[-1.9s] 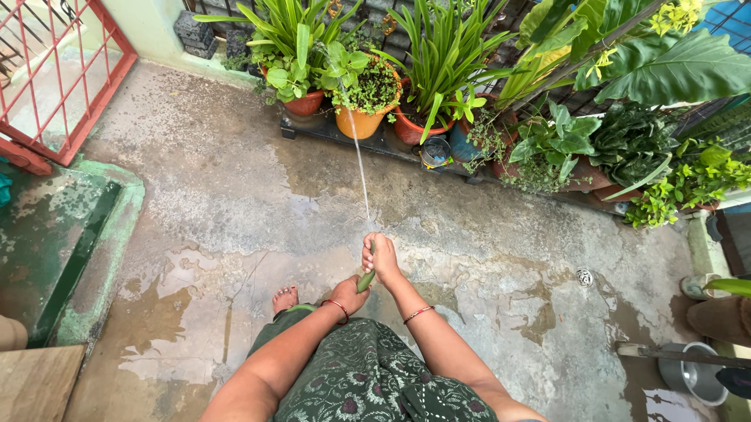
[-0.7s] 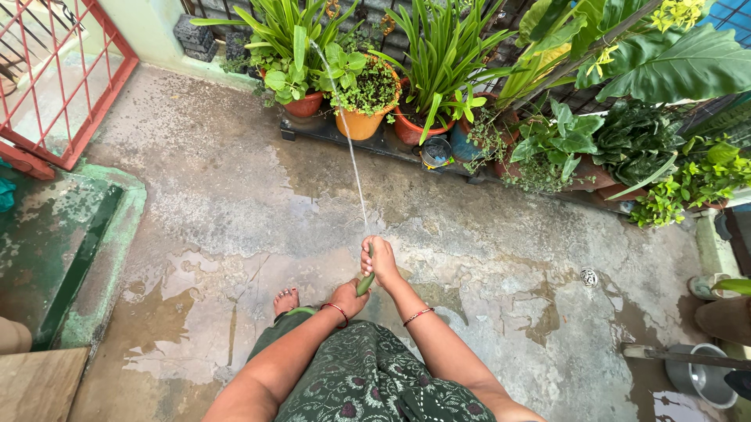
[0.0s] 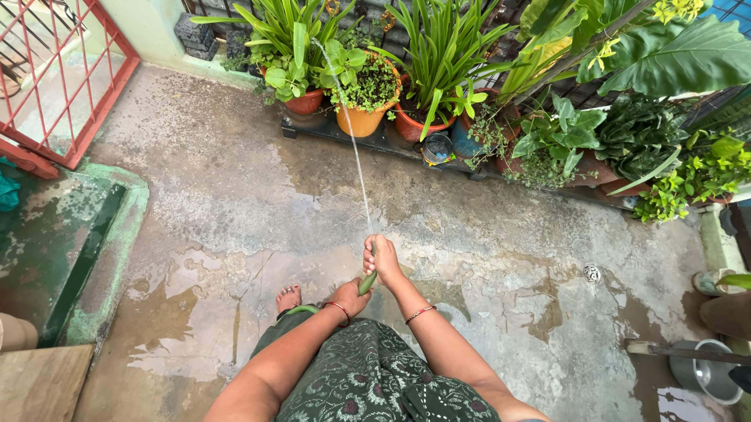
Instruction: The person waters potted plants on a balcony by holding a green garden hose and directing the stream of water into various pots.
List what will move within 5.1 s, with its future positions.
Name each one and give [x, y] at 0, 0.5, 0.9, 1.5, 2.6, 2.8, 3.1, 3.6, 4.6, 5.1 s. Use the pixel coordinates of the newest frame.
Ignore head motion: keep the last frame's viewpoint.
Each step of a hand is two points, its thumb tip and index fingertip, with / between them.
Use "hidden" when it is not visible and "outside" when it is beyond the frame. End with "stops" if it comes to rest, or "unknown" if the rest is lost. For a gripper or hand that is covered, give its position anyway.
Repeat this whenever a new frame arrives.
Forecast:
green garden hose: [367, 281] [367, 280] [367, 276] [365, 274] [367, 290] [362, 283] [361, 275] [361, 276] [358, 285] [359, 294]
right hand: [375, 237]/[370, 248] [375, 237]/[370, 248] [376, 233]/[370, 244] [372, 232]/[367, 242] [373, 242]/[368, 255] [369, 237]/[364, 250] [367, 230]/[362, 242] [366, 231]/[362, 242] [363, 241]/[358, 252] [364, 248]/[358, 261]

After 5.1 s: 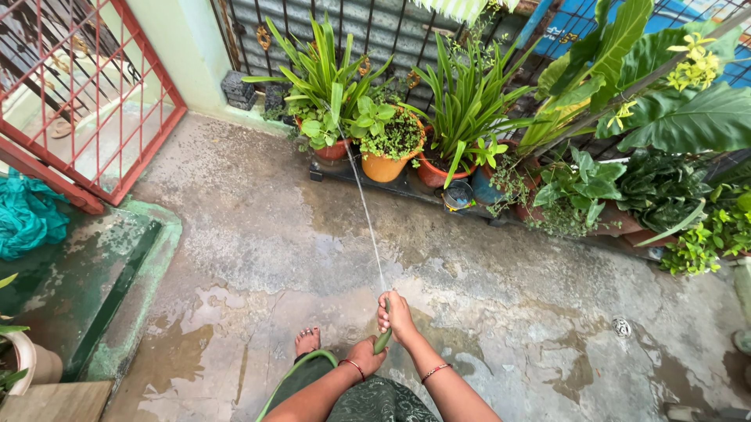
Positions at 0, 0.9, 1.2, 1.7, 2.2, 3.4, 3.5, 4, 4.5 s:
green garden hose: [383, 340] [388, 338] [389, 335] [402, 343] [405, 347] [436, 364] [434, 363] [425, 365] [427, 368]
left hand: [387, 349]/[379, 348] [392, 348]/[383, 346] [393, 346]/[385, 343] [402, 357]/[394, 350] [404, 360]/[396, 353] [432, 374]/[425, 364] [430, 374]/[425, 365] [421, 377]/[415, 368] [420, 378]/[415, 369]
right hand: [390, 293]/[384, 306] [397, 291]/[391, 302] [402, 290]/[395, 300] [423, 302]/[416, 309] [431, 310]/[424, 317] [480, 344]/[469, 345] [476, 339]/[464, 342] [466, 338]/[456, 341] [470, 345]/[459, 348]

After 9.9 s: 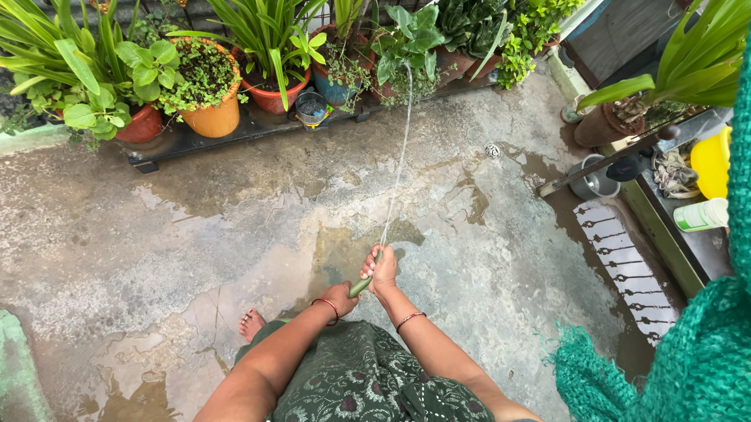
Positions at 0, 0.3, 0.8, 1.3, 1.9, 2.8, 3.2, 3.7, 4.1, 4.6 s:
green garden hose: [360, 286] [360, 286] [359, 285] [359, 286] [362, 285] [366, 269] [378, 253] [366, 275] [363, 279] [361, 279]
left hand: [360, 297]/[351, 293] [360, 296]/[352, 293] [359, 296]/[350, 293] [358, 296]/[351, 292] [360, 296]/[353, 292] [365, 278]/[358, 274] [381, 262]/[370, 257] [366, 287]/[357, 284] [363, 293]/[353, 289] [362, 293]/[352, 288]
right hand: [383, 246]/[375, 253] [383, 246]/[375, 253] [380, 246]/[373, 253] [382, 246]/[373, 253] [385, 246]/[377, 253] [391, 231]/[383, 239] [407, 212]/[397, 220] [389, 235]/[382, 241] [384, 240]/[377, 247] [382, 240]/[376, 246]

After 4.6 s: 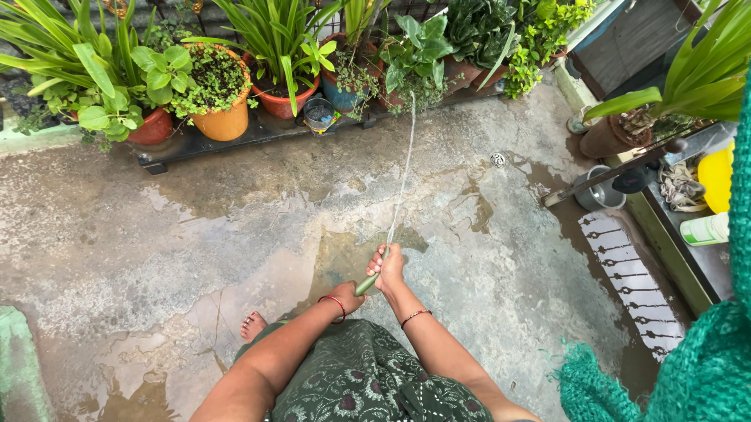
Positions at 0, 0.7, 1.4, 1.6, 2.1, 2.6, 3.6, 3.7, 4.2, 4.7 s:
green garden hose: [366, 284] [365, 283] [363, 275] [363, 269] [369, 267] [362, 275] [362, 274] [362, 273] [361, 273] [356, 270]
left hand: [366, 297]/[356, 293] [364, 293]/[355, 290] [363, 282]/[355, 277] [365, 276]/[358, 272] [371, 274]/[363, 268] [364, 282]/[355, 278] [364, 279]/[356, 275] [364, 279]/[356, 275] [363, 280]/[356, 274] [358, 276]/[350, 271]
right hand: [388, 245]/[382, 251] [389, 243]/[382, 250] [384, 239]/[376, 247] [388, 234]/[379, 242] [396, 229]/[387, 238] [385, 235]/[377, 244] [385, 237]/[377, 245] [386, 237]/[378, 245] [387, 234]/[379, 242] [372, 228]/[366, 238]

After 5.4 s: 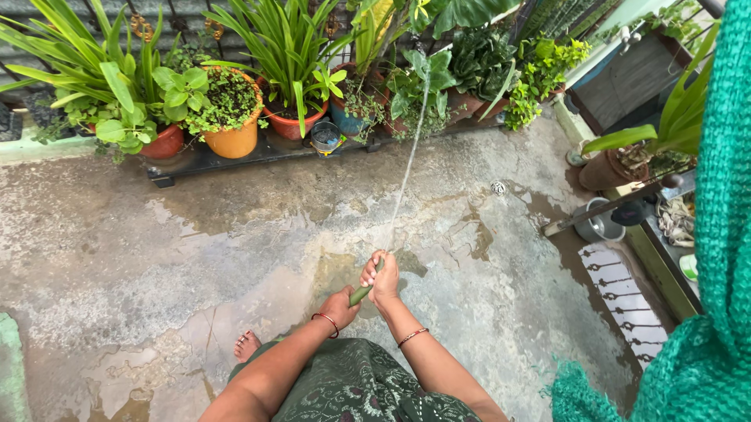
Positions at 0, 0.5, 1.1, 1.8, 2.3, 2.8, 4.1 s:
green garden hose: [360, 293] [353, 307] stops
left hand: [360, 303]/[353, 298] [356, 318]/[348, 314] stops
right hand: [384, 253]/[377, 261] [368, 263]/[362, 272] [370, 260]/[364, 268] [365, 256]/[360, 265] [368, 258]/[361, 266] [373, 260]/[367, 269] [374, 261]/[367, 268]

